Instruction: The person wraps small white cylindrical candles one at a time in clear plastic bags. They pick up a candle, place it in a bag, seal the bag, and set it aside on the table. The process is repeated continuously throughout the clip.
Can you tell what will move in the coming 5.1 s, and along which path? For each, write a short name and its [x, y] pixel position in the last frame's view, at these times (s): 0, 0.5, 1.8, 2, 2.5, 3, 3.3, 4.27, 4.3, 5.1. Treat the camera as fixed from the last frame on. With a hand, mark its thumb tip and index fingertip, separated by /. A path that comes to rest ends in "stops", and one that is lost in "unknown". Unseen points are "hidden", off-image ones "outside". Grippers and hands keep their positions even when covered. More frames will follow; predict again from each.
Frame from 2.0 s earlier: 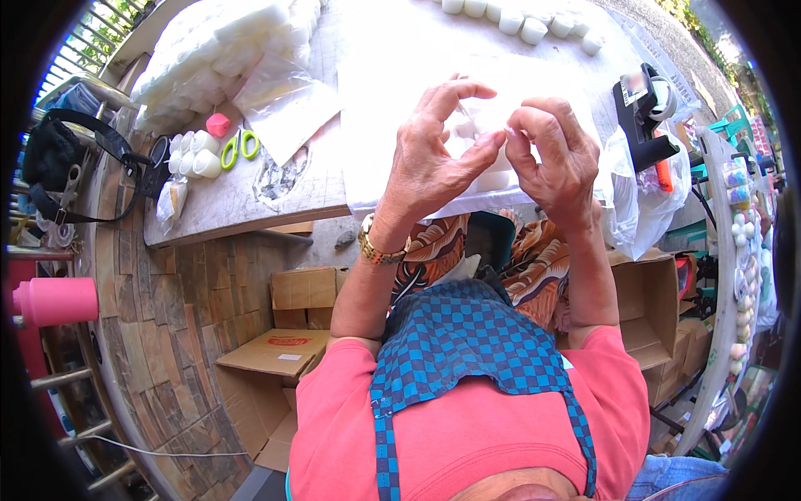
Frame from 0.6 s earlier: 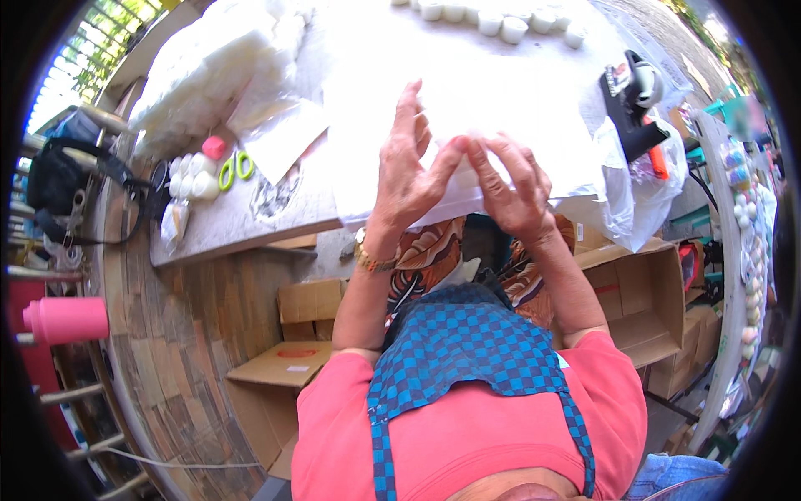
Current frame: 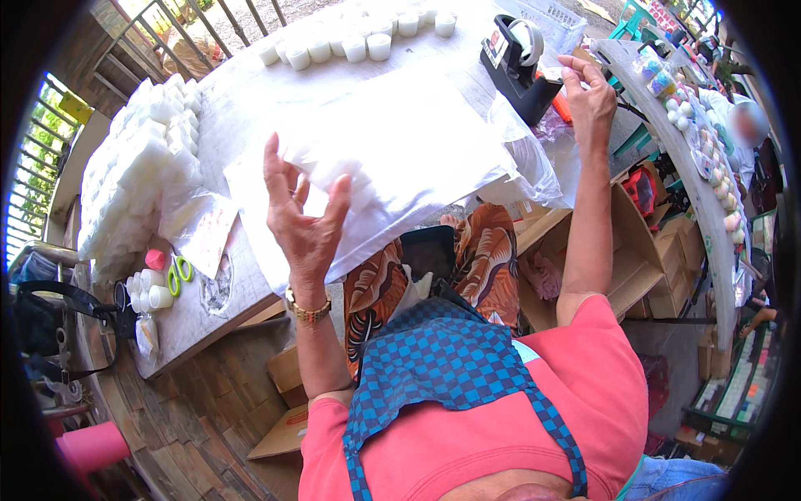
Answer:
clear plastic bag of white candles: [330, 179] [336, 176] [343, 174] [343, 178] [349, 172] [349, 174] [345, 175] [344, 166] [344, 167] [347, 172]
left hand: [344, 176]/[275, 137] [355, 172]/[315, 137] [373, 167]/[313, 127] [373, 164]/[307, 140] [377, 164]/[335, 147] [376, 165]/[340, 149] [373, 165]/[334, 155] [365, 173]/[332, 147] [364, 174]/[332, 148] [375, 169]/[316, 142]
right hand: [561, 68]/[558, 58] [548, 64]/[551, 55] [487, 141]/[482, 124] [378, 177]/[371, 107] [374, 165]/[373, 149] [374, 163]/[371, 129] [379, 163]/[372, 130] [374, 174]/[369, 136] [374, 174]/[370, 136] [366, 168]/[384, 159]

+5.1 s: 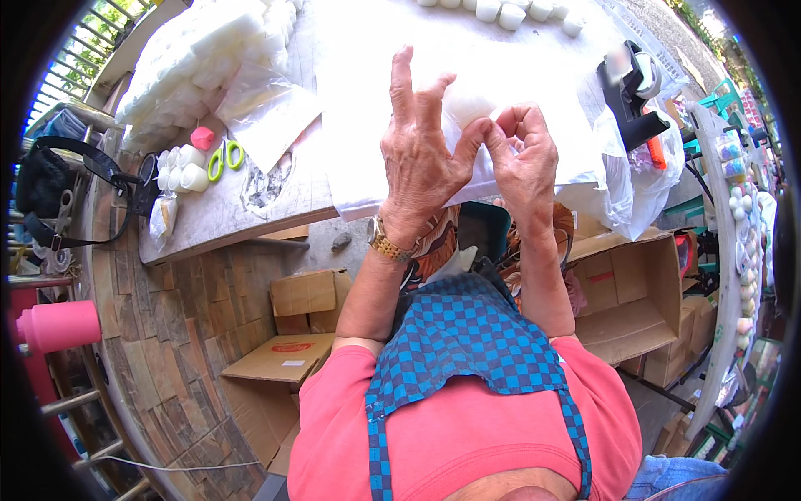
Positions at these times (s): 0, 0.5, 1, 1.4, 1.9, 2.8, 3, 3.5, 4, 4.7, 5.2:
clear plastic bag of white candles: [463, 115] [451, 125] [470, 129] [452, 142] [419, 138] [448, 154] [446, 155] [442, 154] stops
left hand: [494, 124]/[448, 73] [463, 116]/[455, 76] [470, 137]/[468, 95] [490, 162]/[424, 87] [417, 113]/[383, 81] [482, 173]/[429, 98] [483, 178]/[432, 99] [478, 171]/[434, 104] [469, 155]/[425, 92] [447, 144]/[416, 79] [433, 145]/[412, 93]
right hand: [480, 120]/[499, 119] [485, 145]/[492, 143] [519, 140]/[519, 105] [483, 168]/[493, 120] [431, 174]/[443, 127] [491, 151]/[481, 137] [484, 161]/[475, 153] [476, 168]/[471, 117] [462, 143]/[466, 136] [456, 141]/[439, 123] [451, 166]/[440, 137]

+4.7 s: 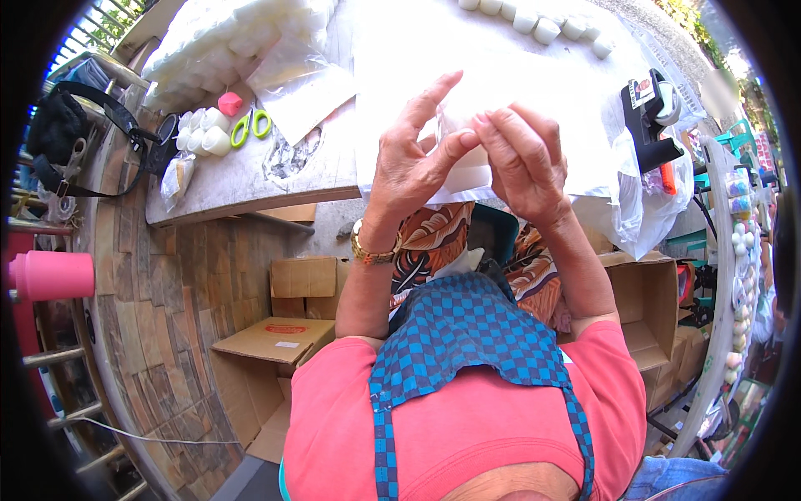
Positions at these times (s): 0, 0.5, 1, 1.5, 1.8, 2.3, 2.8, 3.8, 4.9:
clear plastic bag of white candles: [466, 150] [468, 150] [474, 129] [473, 126] [465, 130] [461, 127] [467, 128] [470, 128] [490, 140]
left hand: [482, 137]/[458, 74] [465, 138]/[451, 86] [468, 114]/[460, 74] [468, 116]/[456, 77] [450, 109]/[443, 70] [450, 112]/[436, 70] [470, 126]/[451, 76] [490, 128]/[467, 84] [495, 138]/[493, 107]
right hand: [487, 138]/[477, 117] [478, 161]/[475, 131] [672, 138]/[670, 136] [674, 132]/[678, 123] [668, 167]/[673, 154] [667, 165]/[673, 150] [636, 163]/[638, 143] [527, 109]/[539, 62] [496, 134]/[516, 118]

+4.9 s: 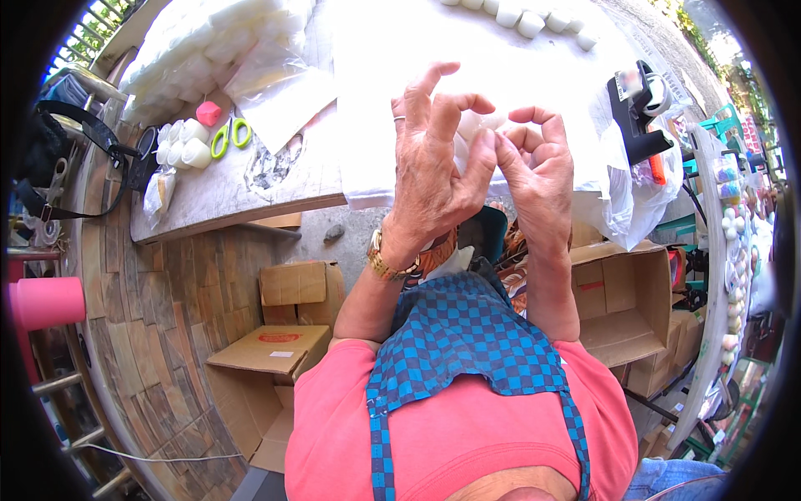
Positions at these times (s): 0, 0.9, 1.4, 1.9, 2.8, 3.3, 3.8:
clear plastic bag of white candles: [481, 140] [468, 109] [386, 8] outside outside outside [164, 9]
left hand: [486, 138]/[484, 106] [504, 149]/[434, 66] [407, 27]/outside [378, 1]/outside outside outside outside
right hand: [486, 134]/[507, 116] [489, 137]/[498, 134] [513, 140]/[514, 133] [512, 165]/[513, 157] [526, 169]/[522, 164] [528, 169]/[527, 162] [531, 166]/[530, 157]

